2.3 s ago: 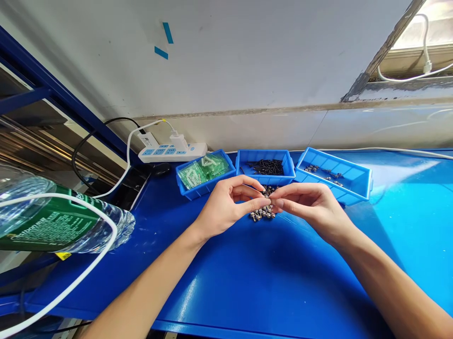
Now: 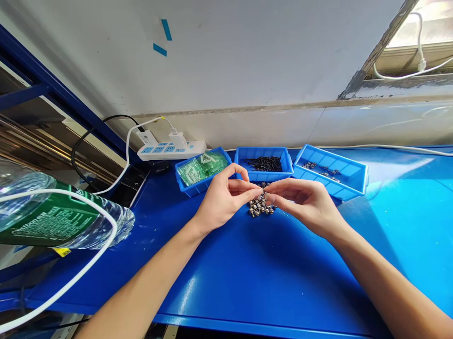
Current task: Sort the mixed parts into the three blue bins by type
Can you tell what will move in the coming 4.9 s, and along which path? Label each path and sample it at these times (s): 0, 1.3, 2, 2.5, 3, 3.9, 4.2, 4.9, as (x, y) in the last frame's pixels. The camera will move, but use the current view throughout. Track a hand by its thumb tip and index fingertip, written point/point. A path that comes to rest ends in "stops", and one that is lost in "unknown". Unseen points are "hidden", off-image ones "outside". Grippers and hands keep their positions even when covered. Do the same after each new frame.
small metal part: hidden hidden hidden (259, 192) (265, 199) hidden hidden hidden
small metal part: hidden hidden hidden hidden hidden hidden (258, 189) (279, 187)
left hand: (268, 192)/(246, 183) (246, 200)/(251, 200) (244, 196)/(254, 194) (259, 196)/(259, 190) (266, 196)/(258, 183) (247, 198)/(256, 198) (258, 190)/(258, 178) (258, 197)/(264, 194)
right hand: (263, 199)/(264, 194) (300, 172)/(295, 171) (292, 177)/(285, 179) (272, 192)/(267, 190) (263, 202)/(261, 200) (292, 176)/(286, 175) (272, 189)/(269, 185) (280, 187)/(280, 186)

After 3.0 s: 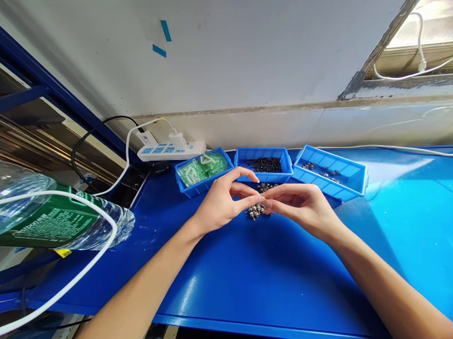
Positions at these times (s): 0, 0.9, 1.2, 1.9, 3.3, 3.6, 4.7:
small metal part: hidden hidden (258, 190) (278, 188) hidden hidden hidden
small metal part: hidden hidden hidden hidden (265, 198) (272, 192) hidden
left hand: (266, 197)/(258, 184) (247, 199)/(256, 199) (257, 192)/(257, 179) (257, 198)/(263, 195) (273, 199)/(252, 190) (260, 193)/(262, 195) (271, 200)/(251, 189)
right hand: (262, 204)/(260, 201) (292, 177)/(285, 176) (272, 190)/(268, 186) (279, 189)/(279, 187) (264, 203)/(263, 201) (272, 193)/(272, 190) (264, 205)/(262, 199)

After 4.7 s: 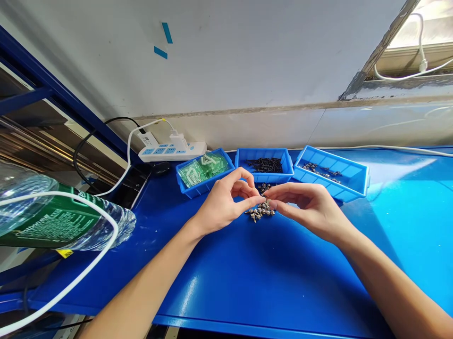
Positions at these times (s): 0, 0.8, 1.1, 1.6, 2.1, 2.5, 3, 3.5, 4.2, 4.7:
small metal part: (266, 200) (291, 175) hidden hidden hidden hidden hidden hidden hidden hidden
small metal part: hidden hidden hidden hidden (264, 193) (265, 196) (278, 186) hidden hidden hidden
left hand: (272, 200)/(252, 190) (255, 202)/(266, 201) (254, 202)/(261, 201) (250, 200)/(256, 200) (265, 192)/(250, 181) (267, 195)/(251, 182) (264, 200)/(268, 195) (260, 203)/(265, 198) (244, 198)/(254, 200) (256, 195)/(256, 176)
right hand: (265, 206)/(263, 200) (290, 180)/(292, 177) (317, 164)/(316, 157) (294, 176)/(288, 173) (267, 199)/(266, 193) (266, 201)/(264, 195) (280, 184)/(280, 190) (302, 168)/(298, 169) (280, 198)/(259, 188) (267, 198)/(257, 189)

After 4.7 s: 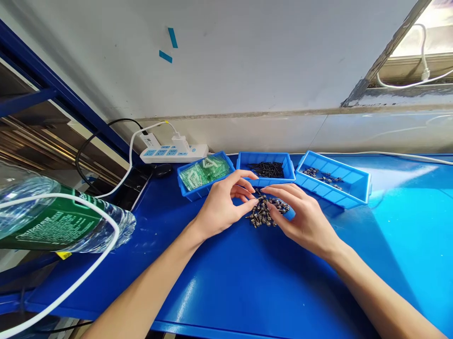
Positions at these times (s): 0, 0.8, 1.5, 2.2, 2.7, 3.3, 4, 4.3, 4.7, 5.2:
small metal part: hidden hidden hidden (266, 196) (275, 198) hidden hidden hidden hidden hidden
small metal part: hidden hidden hidden hidden hidden hidden (265, 199) (269, 203) (283, 192) (314, 173)
left hand: (258, 200)/(258, 182) (272, 208)/(274, 193) (251, 200)/(258, 199) (264, 194)/(258, 189) (259, 200)/(261, 201) (250, 208)/(254, 210) (269, 204)/(258, 195) (277, 209)/(259, 194) (261, 202)/(271, 203) (245, 202)/(260, 203)
right hand: (268, 204)/(259, 194) (320, 170)/(320, 164) (303, 179)/(300, 176) (273, 203)/(271, 193) (273, 201)/(276, 197) (306, 175)/(308, 169) (276, 199)/(273, 194) (268, 212)/(268, 203) (284, 194)/(284, 192) (316, 174)/(313, 169)

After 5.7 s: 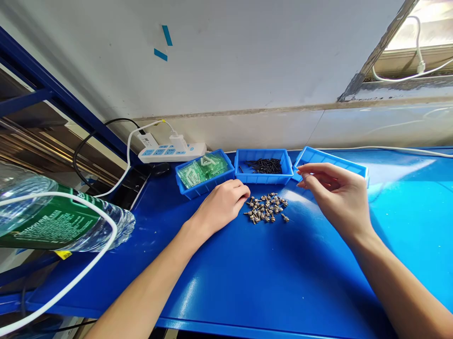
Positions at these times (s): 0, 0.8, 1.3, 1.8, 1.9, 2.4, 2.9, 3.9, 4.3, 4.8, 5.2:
small metal part: hidden (263, 196) (271, 197) (305, 167) hidden hidden hidden hidden hidden hidden hidden
small metal part: hidden hidden hidden hidden hidden (257, 195) (263, 195) (320, 163) hidden hidden hidden
small metal part: hidden hidden hidden hidden hidden hidden hidden hidden (250, 202) (256, 193) (268, 200)
left hand: (242, 196)/(249, 201) (270, 194)/(257, 194) (264, 192)/(264, 195) (250, 201)/(262, 200) (246, 198)/(258, 199) (254, 195)/(258, 197) (274, 194)/(260, 197) (249, 203)/(256, 205) (248, 203)/(252, 203) (261, 195)/(257, 191) (275, 203)/(257, 194)
right hand: (302, 176)/(295, 173) (264, 203)/(265, 195) (269, 199)/(270, 197) (306, 172)/(304, 169) (300, 174)/(299, 171) (278, 189)/(276, 185) (261, 209)/(265, 197) (312, 165)/(312, 161) (301, 172)/(299, 169) (280, 188)/(277, 185) (265, 206)/(265, 200)

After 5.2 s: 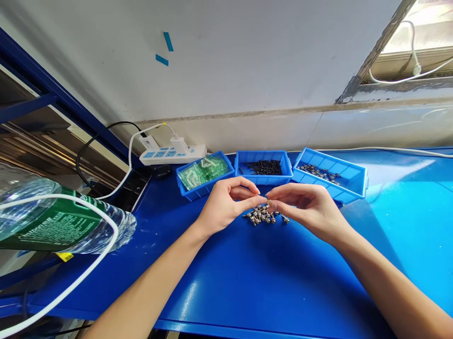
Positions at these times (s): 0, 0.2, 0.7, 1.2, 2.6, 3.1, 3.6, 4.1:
small metal part: (268, 201) (269, 203) (302, 171) hidden hidden hidden hidden hidden
small metal part: hidden hidden hidden (253, 205) (283, 183) hidden hidden hidden
small metal part: hidden hidden hidden hidden hidden (260, 199) (265, 203) (306, 169)
left hand: (275, 204)/(258, 195) (277, 206)/(260, 196) (254, 207)/(262, 208) (249, 207)/(255, 205) (250, 206)/(256, 208) (256, 202)/(263, 198) (264, 204)/(262, 181) (258, 214)/(262, 213)
right hand: (265, 207)/(265, 201) (266, 208)/(263, 204) (302, 177)/(301, 176) (311, 173)/(305, 169) (285, 187)/(285, 186) (300, 177)/(296, 178) (265, 207)/(262, 207) (303, 174)/(304, 178)

